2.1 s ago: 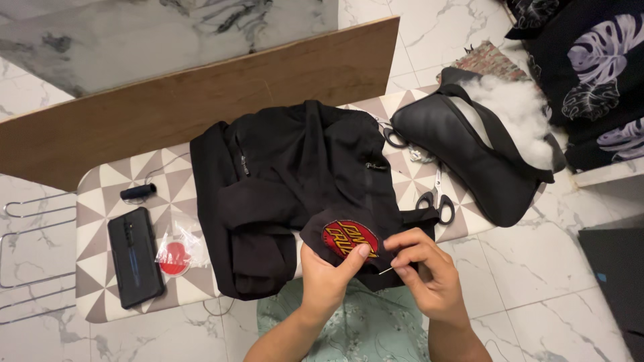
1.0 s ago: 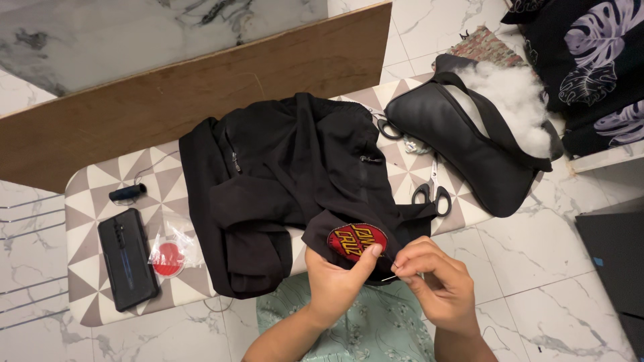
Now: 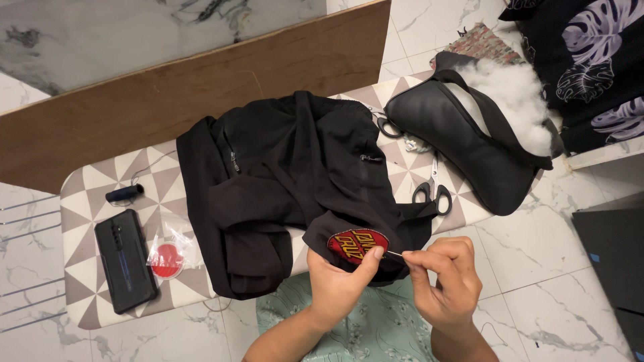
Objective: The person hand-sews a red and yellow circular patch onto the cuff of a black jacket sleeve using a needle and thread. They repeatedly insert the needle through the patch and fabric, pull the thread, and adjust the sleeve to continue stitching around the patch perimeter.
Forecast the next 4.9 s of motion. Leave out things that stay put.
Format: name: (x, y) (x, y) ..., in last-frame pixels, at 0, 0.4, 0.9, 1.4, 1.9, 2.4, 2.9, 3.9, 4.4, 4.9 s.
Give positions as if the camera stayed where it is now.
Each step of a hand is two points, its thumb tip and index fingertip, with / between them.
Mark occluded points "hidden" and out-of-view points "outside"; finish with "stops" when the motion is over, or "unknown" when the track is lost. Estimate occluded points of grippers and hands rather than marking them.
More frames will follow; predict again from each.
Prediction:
black jacket: (297, 186) (297, 186) (297, 186) (296, 188) (297, 189) (299, 191) (299, 191) (296, 196) stops
red and yellow round patch: (357, 244) (360, 244) (363, 243) (363, 237) (365, 234) (362, 230) (370, 217) hidden hidden hidden
sewing needle with dark thread: (395, 253) (397, 253) (397, 249) (384, 239) (390, 246) hidden hidden hidden (395, 245) (423, 263)
left hand: (379, 250)/(360, 232) (382, 250)/(365, 233) (382, 246)/(367, 234) (380, 237)/(371, 228) (383, 240)/(364, 223) (377, 239)/(356, 221) (373, 251)/(353, 216) (384, 235)/(380, 213) (393, 234)/(378, 204) (363, 181)/(336, 164)
right hand: (404, 253)/(410, 253) (405, 254)/(412, 253) (408, 255)/(406, 250) (399, 258)/(391, 235) (397, 245)/(403, 240) (372, 293)/(394, 282) (412, 267)/(416, 263) (424, 189)/(439, 168) (396, 246)/(401, 243) (429, 274)/(435, 271)

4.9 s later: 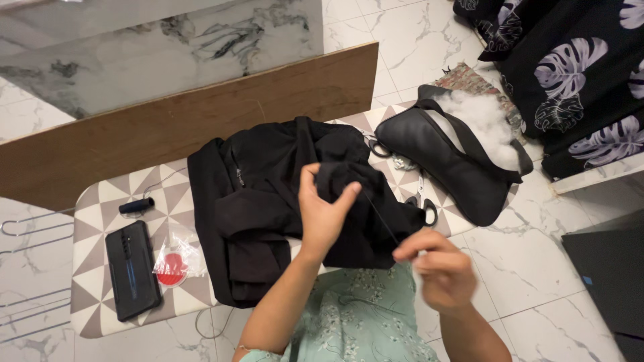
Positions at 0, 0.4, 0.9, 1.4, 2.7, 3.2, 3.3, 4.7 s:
black jacket: (297, 203) (311, 200) (310, 201) (280, 199) (295, 193) stops
sewing needle with dark thread: (411, 254) hidden hidden hidden (388, 224) stops
left hand: (358, 186)/(334, 171) (313, 135)/(289, 132) (308, 140)/(288, 133) (356, 196)/(330, 165) (374, 216)/(351, 182) (375, 218)/(349, 182) stops
right hand: (416, 264)/(421, 261) (598, 335)/(584, 327) (628, 338)/(623, 318) (557, 300)/(567, 282) (396, 236)/(396, 224) (400, 237)/(398, 224) stops

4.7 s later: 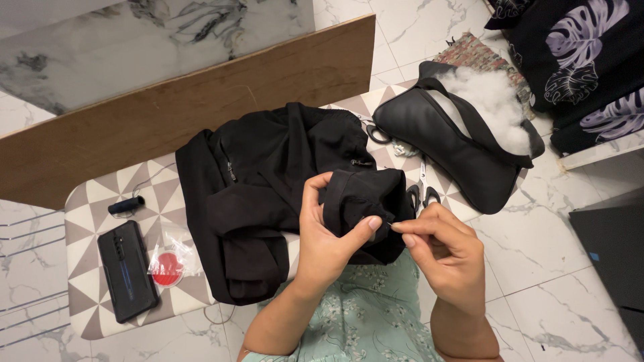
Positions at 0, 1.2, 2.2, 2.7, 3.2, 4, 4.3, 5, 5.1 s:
sewing needle with dark thread: (390, 224) (394, 232) (395, 227) (393, 221) (384, 213) hidden hidden (385, 221) (384, 219)
left hand: (377, 219)/(346, 180) (383, 226)/(353, 180) (386, 223)/(357, 179) (377, 220)/(348, 175) (381, 212)/(337, 171) (374, 198)/(341, 158) (359, 201)/(334, 159) (366, 210)/(344, 162) (367, 209)/(343, 162)
right hand: (405, 236)/(399, 226) (413, 242)/(406, 235) (403, 230)/(402, 230) (407, 224)/(412, 226) (386, 217)/(390, 211) (465, 209)/(467, 203) outside/(641, 181) (396, 225)/(393, 217) (396, 225)/(394, 217)

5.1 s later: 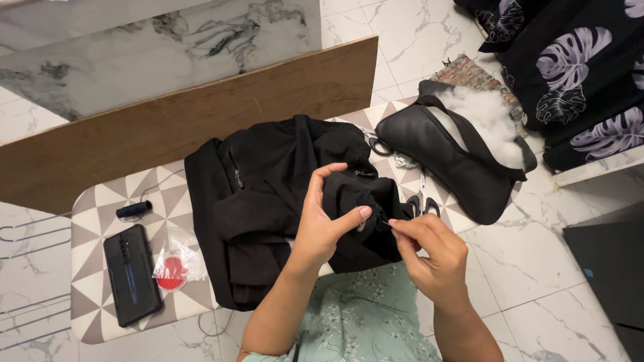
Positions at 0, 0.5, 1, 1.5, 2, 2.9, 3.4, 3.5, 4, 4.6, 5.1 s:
black jacket: (292, 202) (292, 203) (291, 205) (311, 206) (311, 205) (306, 200) (305, 201) (309, 202) (289, 198) (296, 201) (303, 200)
sewing needle with dark thread: (385, 222) (394, 228) (399, 243) hidden hidden hidden hidden hidden hidden hidden hidden
left hand: (369, 213)/(347, 168) (371, 211)/(347, 167) (369, 204)/(342, 163) (326, 152)/(291, 121) (323, 146)/(319, 138) (299, 127)/(290, 120) (297, 134)/(284, 125) (310, 144)/(294, 134) (365, 216)/(354, 184) (319, 229)/(289, 175) (323, 230)/(299, 182)
right hand: (396, 229)/(395, 220) (396, 232)/(400, 224) (395, 253)/(399, 251) (591, 360)/(581, 312) (643, 332)/(624, 347) (522, 323)/(514, 322) (514, 308)/(505, 302) (505, 299)/(497, 288) (388, 211)/(392, 184) (362, 215)/(358, 212) (365, 219)/(368, 180)

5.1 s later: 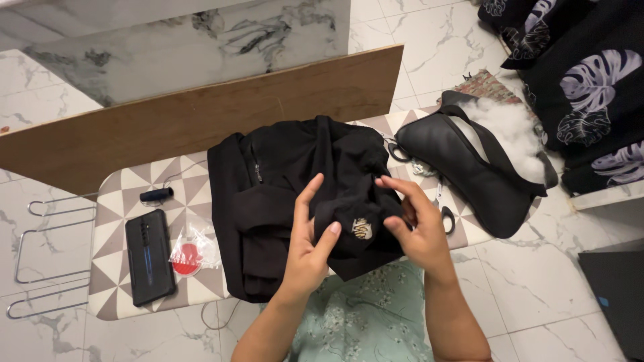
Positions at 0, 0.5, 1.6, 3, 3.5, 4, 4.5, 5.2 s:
black jacket: (321, 195) (291, 192) (310, 189) (311, 187) stops
sewing needle with dark thread: hidden hidden (392, 212) hidden (375, 230) (379, 231) (384, 232) (385, 232)
left hand: (339, 226)/(319, 177) (329, 237)/(319, 168) (369, 235)/(342, 223) (366, 226)/(336, 215) (372, 229)/(343, 213) (372, 230)/(347, 210) (372, 229)/(348, 204) (378, 234)/(349, 198)
right hand: (382, 219)/(388, 180) (394, 217)/(397, 208) (382, 235)/(386, 232) (423, 244)/(425, 241) (393, 241)/(385, 227) (401, 239)/(392, 221) (401, 246)/(393, 230) (401, 243)/(394, 229)

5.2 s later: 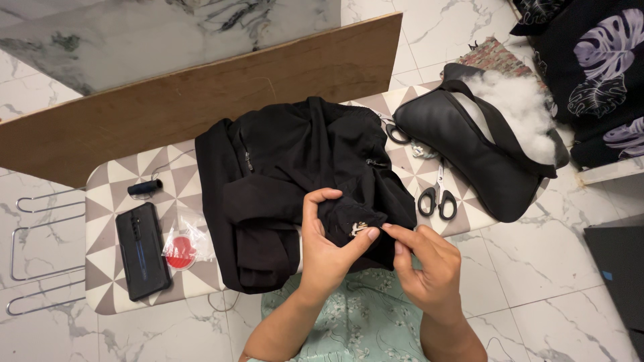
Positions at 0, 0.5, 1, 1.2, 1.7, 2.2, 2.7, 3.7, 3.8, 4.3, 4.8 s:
black jacket: (302, 180) (302, 180) (302, 179) (302, 179) (302, 180) (302, 183) (304, 185) (307, 194) stops
red and yellow round patch: hidden hidden hidden hidden hidden hidden hidden (361, 251) (364, 259) (367, 276) (363, 276)
sewing needle with dark thread: (381, 228) (381, 228) (381, 226) (382, 224) (382, 218) (384, 222) (388, 281) hidden hidden hidden hidden
left hand: (374, 231)/(341, 194) (374, 230)/(340, 191) (375, 228)/(341, 191) (375, 227)/(339, 191) (374, 226)/(341, 203) (372, 223)/(336, 197) (381, 267)/(378, 202) (370, 269)/(376, 283) (371, 278)/(379, 297) (376, 301)/(382, 316) (372, 298)/(380, 311)
right hand: (398, 239)/(391, 225) (399, 238)/(390, 224) (397, 237)/(391, 223) (398, 236)/(391, 223) (391, 232)/(388, 221) (389, 229)/(394, 223) (408, 226)/(398, 192) (438, 298)/(429, 282) (432, 285)/(427, 272) (395, 266)/(396, 249) (397, 257)/(404, 251)

